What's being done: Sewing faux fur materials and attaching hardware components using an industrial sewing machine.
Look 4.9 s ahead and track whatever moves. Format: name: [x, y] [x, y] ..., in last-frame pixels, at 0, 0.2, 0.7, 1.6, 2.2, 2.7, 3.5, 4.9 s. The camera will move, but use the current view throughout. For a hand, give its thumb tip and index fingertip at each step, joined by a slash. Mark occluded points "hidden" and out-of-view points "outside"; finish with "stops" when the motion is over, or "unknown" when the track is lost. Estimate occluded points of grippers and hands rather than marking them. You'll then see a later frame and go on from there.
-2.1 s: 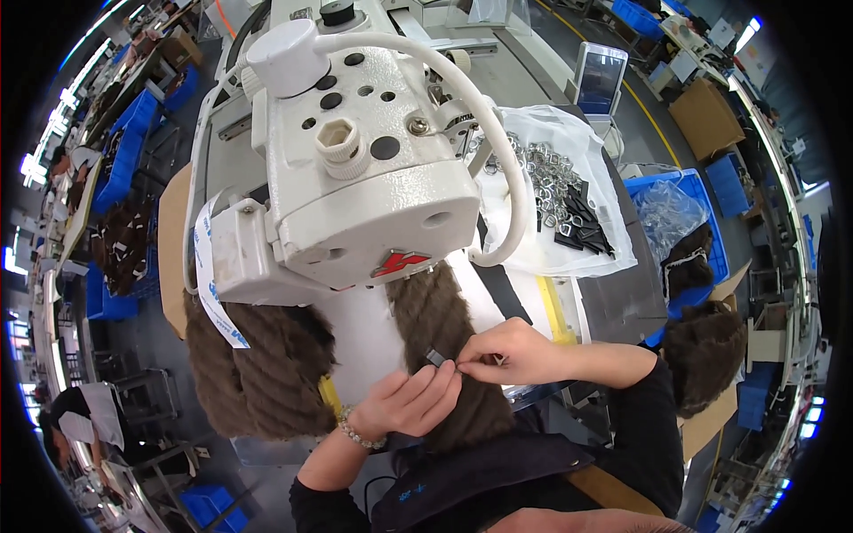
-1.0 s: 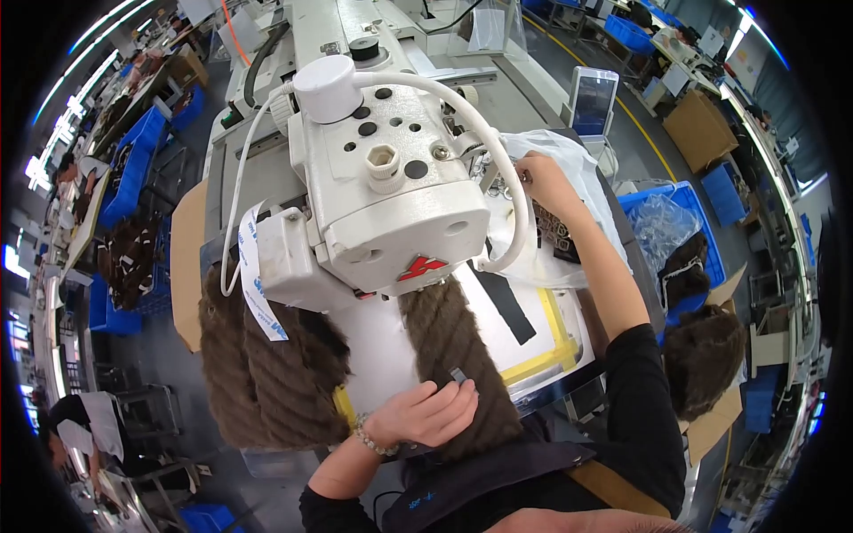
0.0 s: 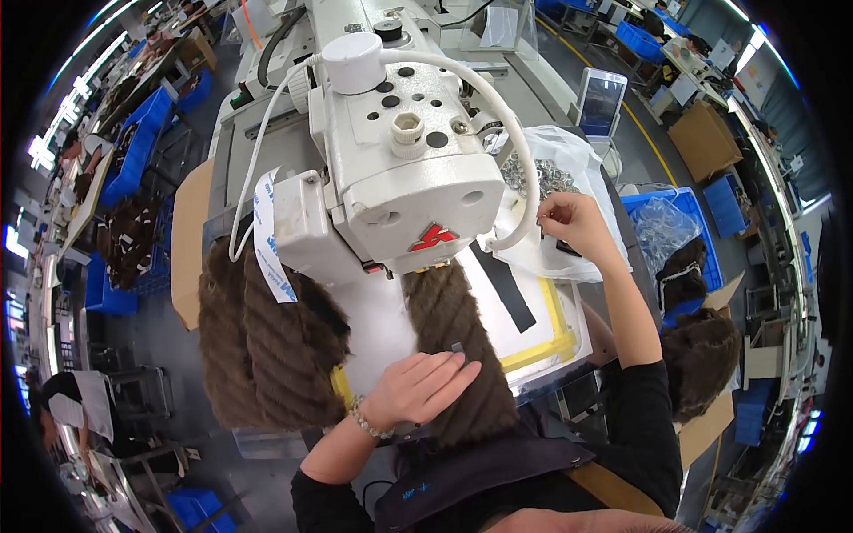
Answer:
small black loop tab: [457, 349] [460, 346] [457, 348] [463, 357] [469, 320] [440, 325] [442, 287] hidden
metal D-ring: [540, 223] [510, 275] [459, 343] [460, 348] [463, 305] [444, 325] [446, 300] [434, 275]
left hand: [453, 374]/[467, 366] [452, 371]/[468, 359] [448, 374]/[457, 365] [450, 375]/[462, 370] [462, 376]/[466, 371] [426, 331]/[423, 321] [427, 330]/[423, 321] [431, 294]/[424, 267]
right hand: [544, 221]/[540, 213] [518, 277]/[512, 272] [463, 352]/[458, 337] [466, 357]/[469, 349] [474, 323]/[472, 318] [440, 325]/[436, 321] [452, 309]/[453, 304] [438, 278]/[443, 275]

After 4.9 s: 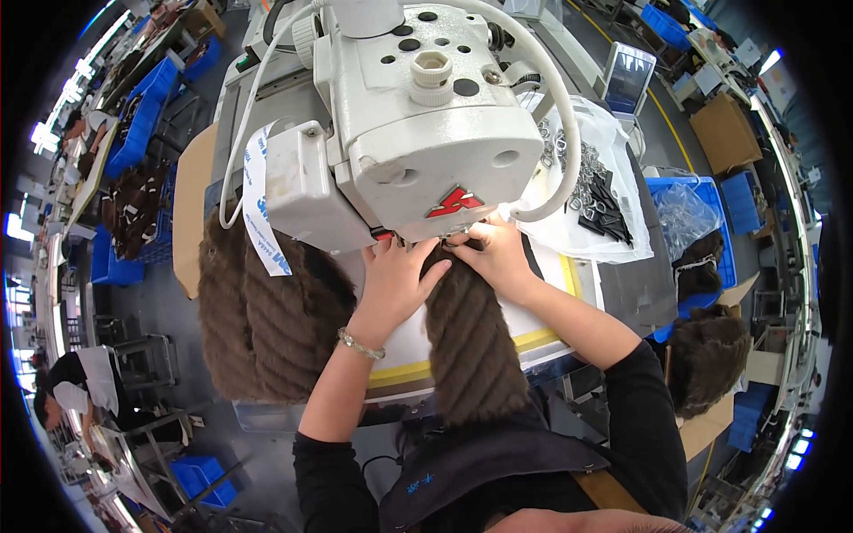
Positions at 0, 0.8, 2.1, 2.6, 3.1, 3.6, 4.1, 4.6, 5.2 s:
right hand: [452, 247]/[458, 245] [456, 243]/[457, 237] [456, 246]/[465, 227] [462, 251]/[461, 246] [467, 255]/[453, 240] [459, 244]/[461, 236] [457, 243]/[457, 236] [455, 241]/[455, 233] [465, 284]/[452, 243]

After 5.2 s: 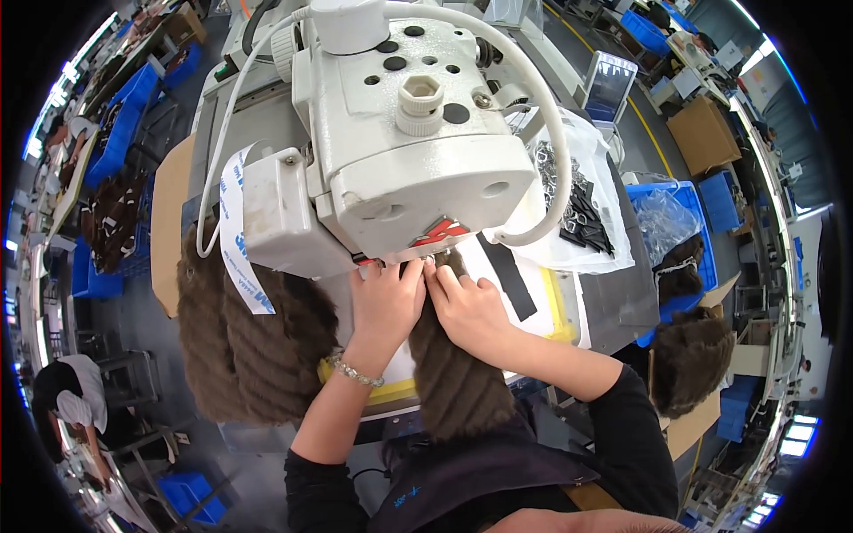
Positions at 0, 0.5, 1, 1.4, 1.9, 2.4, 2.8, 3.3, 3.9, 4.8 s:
brown faux fur strip: [456, 354] [455, 357] [457, 357] [456, 354] [452, 355] [455, 355] [453, 348] [488, 368] [456, 384] [459, 386]
small black loop tab: hidden hidden hidden hidden hidden hidden [426, 255] [492, 324] [453, 351] hidden
metal D-ring: hidden hidden hidden hidden hidden hidden [427, 265] [495, 340] [457, 368] hidden
left hand: [419, 273]/[413, 266] [417, 276]/[413, 265] [416, 285]/[411, 258] [413, 284]/[406, 252] [395, 288]/[398, 253] [401, 292]/[403, 253] [406, 333]/[385, 296] [471, 412]/[467, 350] [457, 382]/[433, 335] [440, 421]/[441, 398]
right hand: [446, 300]/[432, 259] [445, 298]/[433, 256] [444, 295]/[434, 255] [440, 291]/[432, 251] [438, 296]/[428, 256] [442, 300]/[430, 257] [466, 326]/[460, 270] [503, 350]/[494, 314] [458, 378]/[457, 353] [481, 371]/[482, 364]

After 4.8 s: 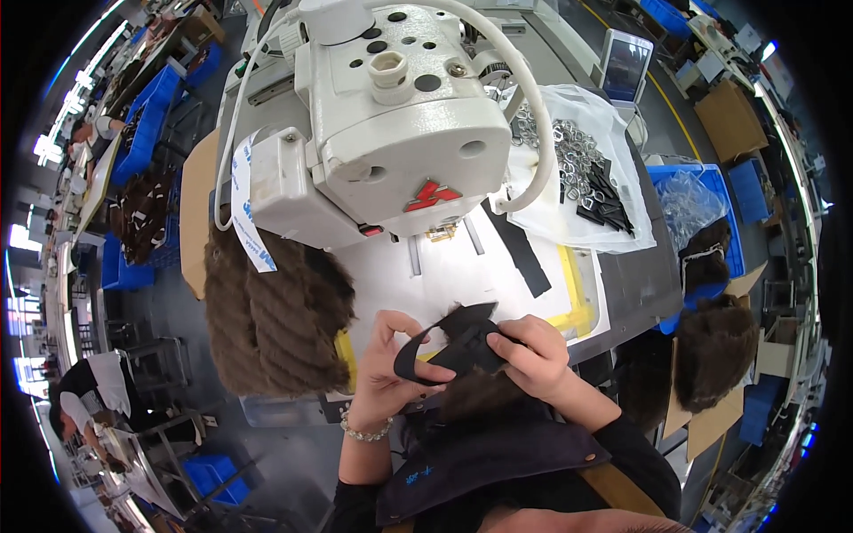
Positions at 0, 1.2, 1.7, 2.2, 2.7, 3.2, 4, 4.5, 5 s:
brown faux fur strip: [472, 362] [706, 348] [715, 347] stops
small black backing patch: hidden hidden hidden [555, 245] [557, 255] [519, 263] [514, 271] [516, 274] [521, 264]
left hand: [449, 396]/[449, 370] [423, 323]/[401, 276] [462, 333]/[460, 290] [522, 283]/[526, 277] [522, 274]/[538, 267] [505, 267]/[505, 255] [506, 274]/[507, 271] [506, 278]/[506, 275] [515, 269]/[517, 259]
right hand: [493, 347]/[493, 338] [756, 339]/[768, 352] [741, 300]/[759, 290] [550, 247]/[548, 238] [558, 298]/[552, 283] [527, 281]/[519, 257] [521, 281]/[519, 274] [521, 286]/[521, 277] [541, 269]/[552, 255]

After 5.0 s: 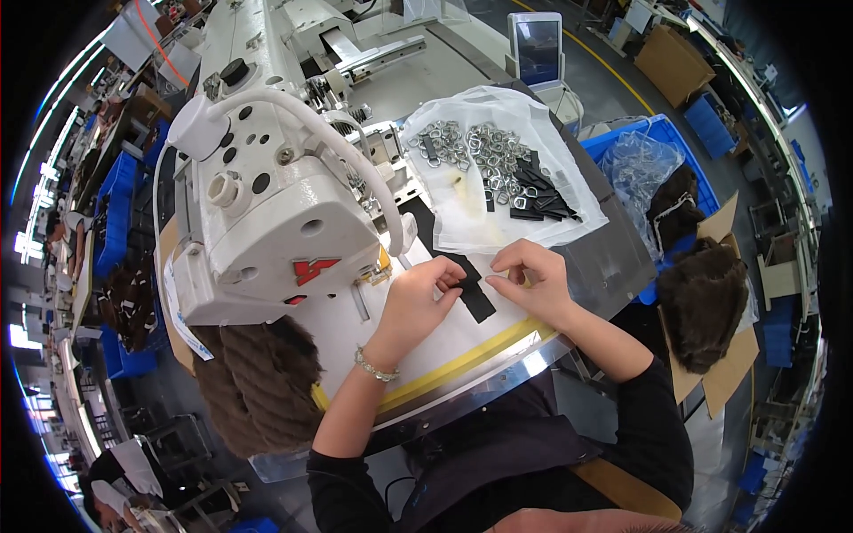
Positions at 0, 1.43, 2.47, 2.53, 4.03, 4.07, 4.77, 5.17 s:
small black backing patch: [465, 284] [381, 285] [384, 274] stops
brown faux fur strip: [280, 381] [280, 381] [280, 381] [280, 381] [275, 370] [274, 373] [261, 378] [405, 410]
left hand: [460, 290]/[460, 280] [402, 312]/[400, 300] [429, 320]/[400, 281] [430, 320]/[400, 281] [285, 382]/[247, 377] [289, 381]/[246, 375] [272, 383]/[239, 373] [387, 410]/[374, 380]
right hand: [485, 283]/[493, 267] [430, 284]/[417, 275] [431, 289]/[415, 276] [431, 289]/[416, 276] [391, 371]/[378, 364] [386, 382]/[372, 373] [296, 377]/[281, 351] [423, 383]/[367, 371]

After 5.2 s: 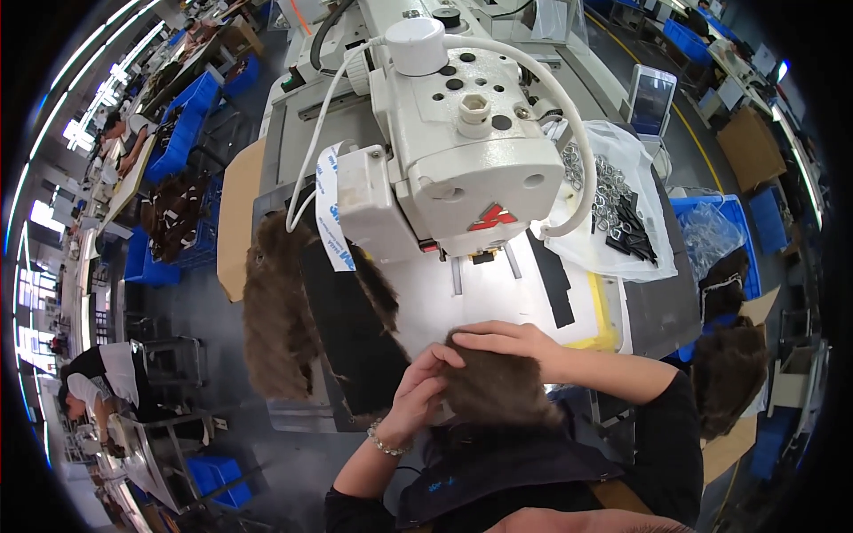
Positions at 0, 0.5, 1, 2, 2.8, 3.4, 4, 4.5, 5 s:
brown faux fur strip: [496, 384] [506, 364] [504, 365] [510, 342] [507, 339] stops
left hand: [457, 385]/[455, 352] [480, 363]/[498, 339] [474, 341]/[483, 330] [472, 292]/[479, 278] [467, 289]/[473, 276] [465, 290]/[470, 279] [458, 281]/[463, 269] [459, 287]/[461, 288] [459, 288]/[457, 287]
right hand: [493, 369]/[457, 340] [530, 360]/[509, 341] [520, 334]/[493, 309] [510, 285]/[508, 279] [511, 282]/[509, 276] [508, 278]/[507, 272] [513, 274]/[509, 265] [516, 282]/[515, 276] [514, 278]/[515, 274]

